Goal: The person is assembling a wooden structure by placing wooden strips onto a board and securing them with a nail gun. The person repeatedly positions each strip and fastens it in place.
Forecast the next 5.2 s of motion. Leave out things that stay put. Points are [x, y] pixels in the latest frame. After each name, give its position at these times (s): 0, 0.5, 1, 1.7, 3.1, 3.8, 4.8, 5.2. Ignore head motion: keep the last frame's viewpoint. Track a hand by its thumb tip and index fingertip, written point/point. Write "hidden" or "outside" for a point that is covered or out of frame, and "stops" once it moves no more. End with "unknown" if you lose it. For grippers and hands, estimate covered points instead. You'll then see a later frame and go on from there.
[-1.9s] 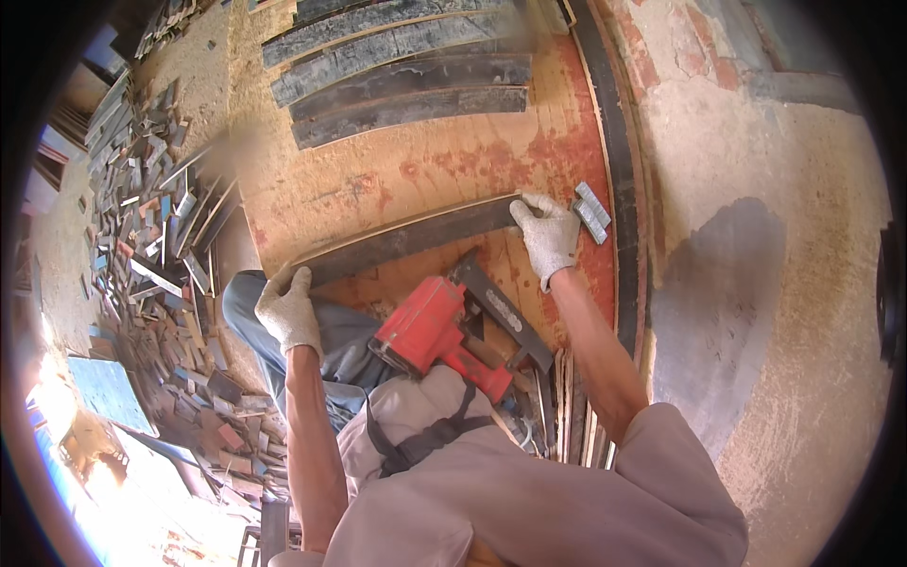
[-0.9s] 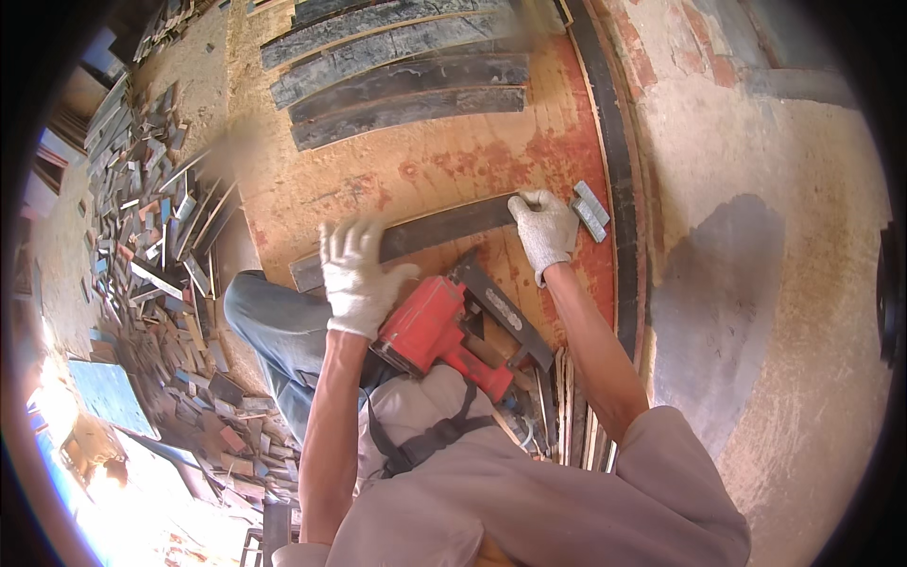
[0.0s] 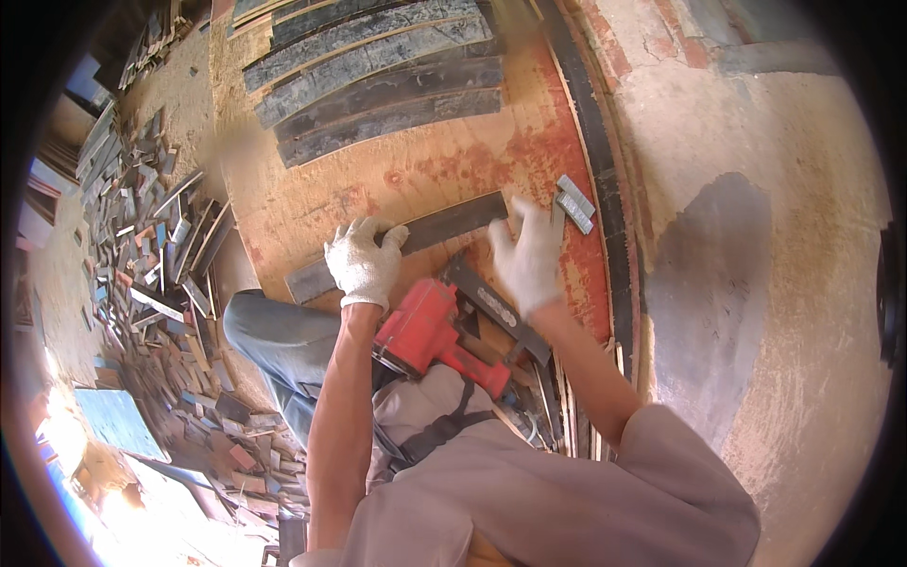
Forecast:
red pneumatic nail gun: [437, 333] [464, 320] [576, 230] [564, 226] [533, 255] [504, 279] [448, 326] [432, 330]
dark brown wooden strips: [405, 238] [406, 237] [410, 236] [408, 237] [412, 238] [428, 243] [244, 274] [196, 262]
left hand: [400, 232]/[391, 233] [397, 229]/[388, 232] [399, 228]/[391, 231] [401, 227]/[391, 231] [321, 257]/[335, 273] [367, 256]/[374, 257] [163, 323]/[172, 317] [252, 269]/[234, 258]
right hand: [492, 226]/[513, 201] [477, 357]/[488, 307] [560, 265]/[569, 278] [551, 263]/[549, 269] [523, 289]/[526, 300] [492, 318]/[496, 330] [460, 356]/[474, 315] [472, 130]/[471, 93]

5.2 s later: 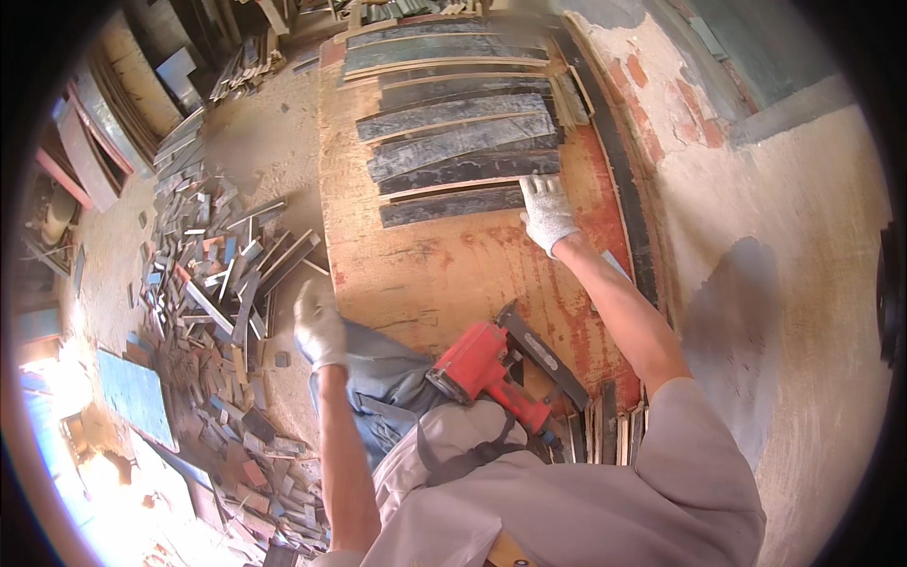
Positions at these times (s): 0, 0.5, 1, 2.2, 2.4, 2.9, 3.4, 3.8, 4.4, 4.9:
dark grey wooden strip: [461, 204] [443, 276] [451, 270] [454, 273] [457, 277] [455, 296] [456, 296] [454, 295] [460, 287] [464, 288]
black wooden strip: [465, 172] [465, 172] [478, 171] [454, 282] [457, 286] [455, 305] [455, 305] [454, 305] [460, 297] [463, 298]
left hand: [325, 296]/[310, 283] [374, 289]/[364, 280] [373, 288]/[361, 287] [355, 293]/[357, 296] [370, 301]/[359, 298] [365, 317]/[354, 312] [361, 320]/[351, 315] [362, 320]/[350, 314] [445, 324]/[426, 289] [440, 293]/[437, 289]
right hand: [525, 207]/[526, 176] [513, 268]/[512, 260] [533, 191]/[541, 179] [543, 249]/[543, 244] [543, 257]/[541, 252] [542, 280]/[545, 270] [538, 280]/[540, 272] stops

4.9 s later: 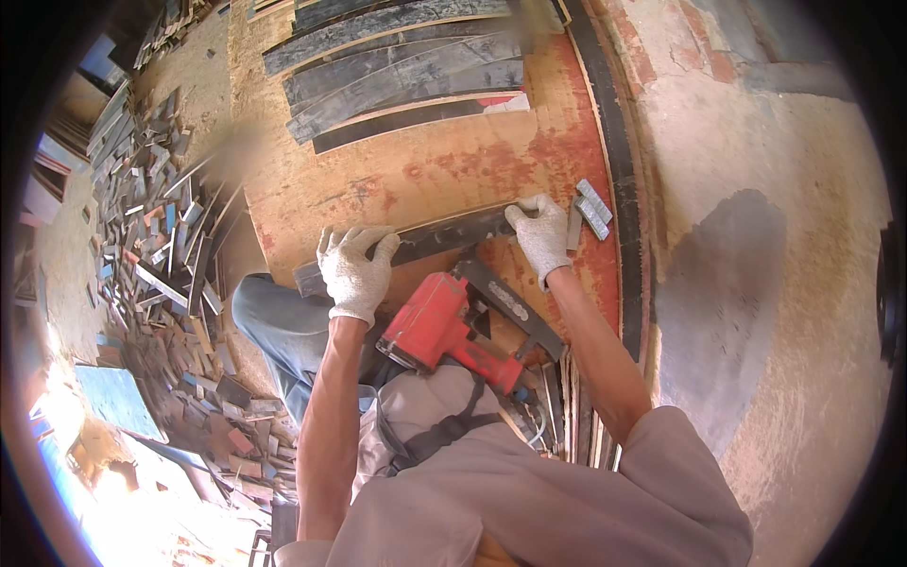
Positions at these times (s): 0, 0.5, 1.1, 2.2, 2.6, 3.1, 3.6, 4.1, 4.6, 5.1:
red pneumatic nail gun: [442, 326] [442, 326] [460, 321] [568, 246] [557, 247] [524, 246] [543, 264] [524, 283] [522, 283] [502, 282]
dark grey wooden strip: [419, 230] [423, 230] [415, 230] [416, 231] [412, 232] [409, 231] [403, 231] [461, 228] [449, 228] [445, 225]
black wooden strip: [419, 242] [422, 241] [415, 243] [416, 242] [414, 243] [412, 243] [409, 253] [445, 255] [437, 254] [425, 258]
left hand: [392, 238]/[387, 233] [392, 234]/[388, 232] [387, 236]/[385, 235] [388, 233]/[389, 234] [389, 233]/[390, 232] [391, 230]/[387, 231] [309, 250]/[319, 267] [385, 254]/[397, 257] stops
right hand: [508, 208]/[515, 209] [507, 210]/[514, 208] [466, 354]/[488, 307] [549, 283]/[553, 297] [537, 281]/[532, 284] [511, 285]/[504, 275] [526, 303]/[518, 292] [505, 321]/[513, 334] [507, 320]/[508, 328] [485, 323]/[487, 312]

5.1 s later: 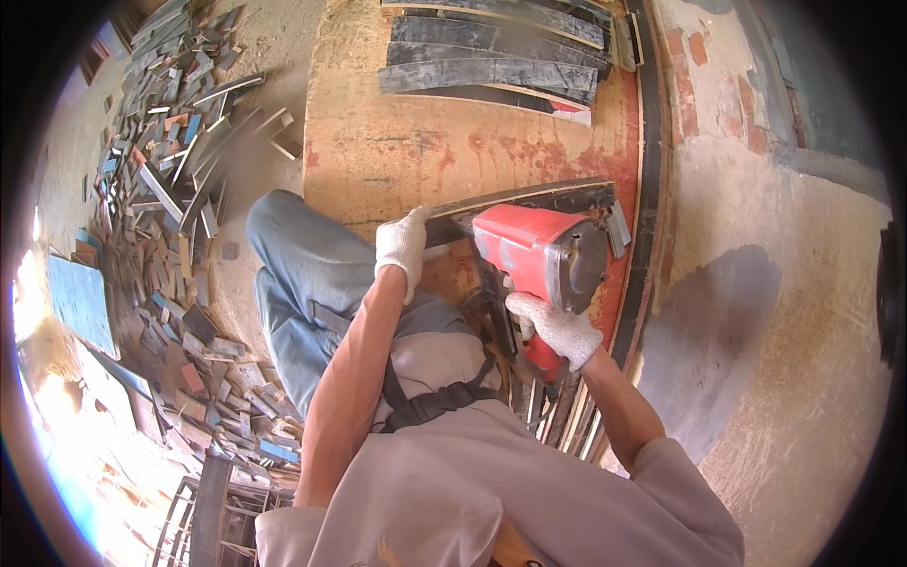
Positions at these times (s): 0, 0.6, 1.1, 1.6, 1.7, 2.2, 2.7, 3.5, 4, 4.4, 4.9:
red pneumatic nail gun: [536, 262] [466, 300] [467, 292] stops
dark grey wooden strip: [489, 200] [216, 156] [229, 151] [229, 151] [229, 151] hidden hidden hidden hidden hidden hidden
black wooden strip: [461, 225] [221, 174] [236, 161] [236, 161] [236, 161] hidden hidden hidden hidden hidden hidden
light grey wooden strips: [488, 74] [488, 74] [469, 79] [439, 168] [434, 192] [451, 196] [462, 207] [454, 202] stops
left hand: [425, 206]/[431, 215] [138, 221]/[144, 229] [305, 194]/[282, 179] [341, 170]/[313, 155] [349, 178]/[332, 170] [348, 181]/[331, 185] [335, 177]/[329, 184] [351, 196]/[332, 186] [347, 201]/[332, 193] [344, 202]/[331, 195] [419, 199]/[413, 187]
right hand: [507, 298]/[509, 290] [485, 304]/[493, 280] [556, 88]/[567, 55] [527, 195]/[538, 180] [514, 202]/[522, 180] [527, 215]/[549, 203] [573, 210]/[576, 201] [551, 202]/[548, 201] stops

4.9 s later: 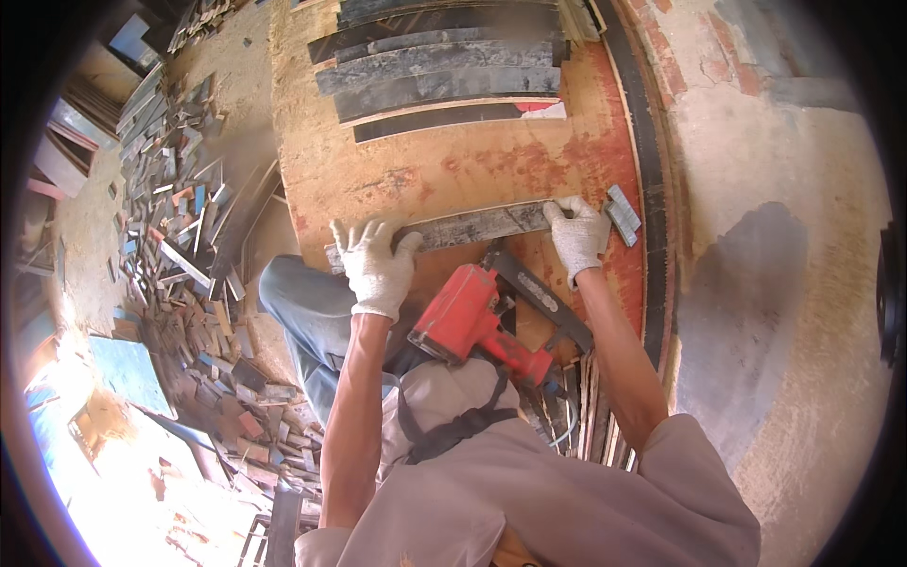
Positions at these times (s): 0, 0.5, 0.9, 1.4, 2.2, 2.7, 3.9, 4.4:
red pneumatic nail gun: [472, 318] [472, 318] [470, 320] [613, 276] [626, 236] [600, 237] [580, 263] [547, 273]
light grey wooden strips: [446, 230] [449, 231] [450, 232] [452, 229] [454, 225] [448, 226] [467, 239] [472, 244]
left hand: [408, 236]/[401, 225] [414, 226]/[408, 228] [414, 222]/[407, 225] [418, 221]/[411, 225] [418, 219]/[410, 223] [419, 221]/[412, 225] [400, 238]/[416, 244] [421, 243]/[433, 245]
right hand: [545, 204]/[546, 207] [536, 247]/[558, 224] [481, 356]/[521, 294] [587, 309]/[582, 308] [607, 267]/[600, 259] [577, 271]/[564, 262] [560, 297]/[547, 280] [529, 315]/[536, 327]

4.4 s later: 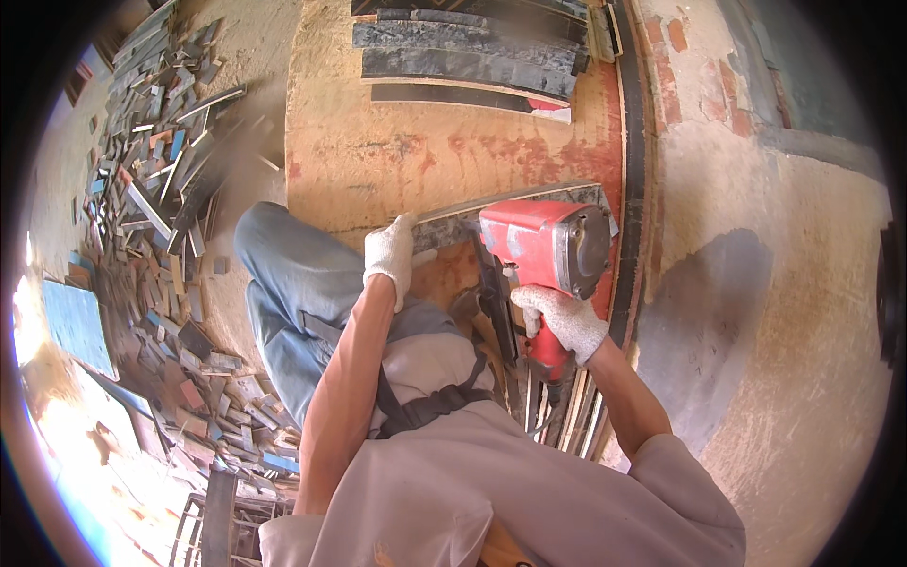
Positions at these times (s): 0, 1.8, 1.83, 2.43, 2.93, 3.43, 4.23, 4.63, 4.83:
red pneumatic nail gun: [539, 255] [462, 288] stops
light grey wooden strips: [461, 223] [220, 169] [220, 169] [220, 169] hidden hidden hidden hidden hidden
mottled grey-black wooden strips: [465, 38] [440, 84] [440, 92] [410, 185] [438, 198] [448, 207] [441, 203] [448, 202] [448, 200]
left hand: [410, 214]/[419, 219] [240, 234]/[230, 231] [244, 231]/[233, 227] [331, 191]/[308, 174] [328, 187]/[315, 181] [323, 186]/[317, 180] [317, 184]/[313, 186] [333, 196]/[321, 190] [329, 195]/[321, 191]
right hand: [514, 295]/[520, 308] [514, 97]/[523, 86] [513, 102]/[520, 88] [486, 193]/[493, 172] [522, 210]/[543, 195] [547, 217]/[552, 203] [540, 205]/[544, 193] [544, 201]/[554, 184] [547, 196]/[555, 179]

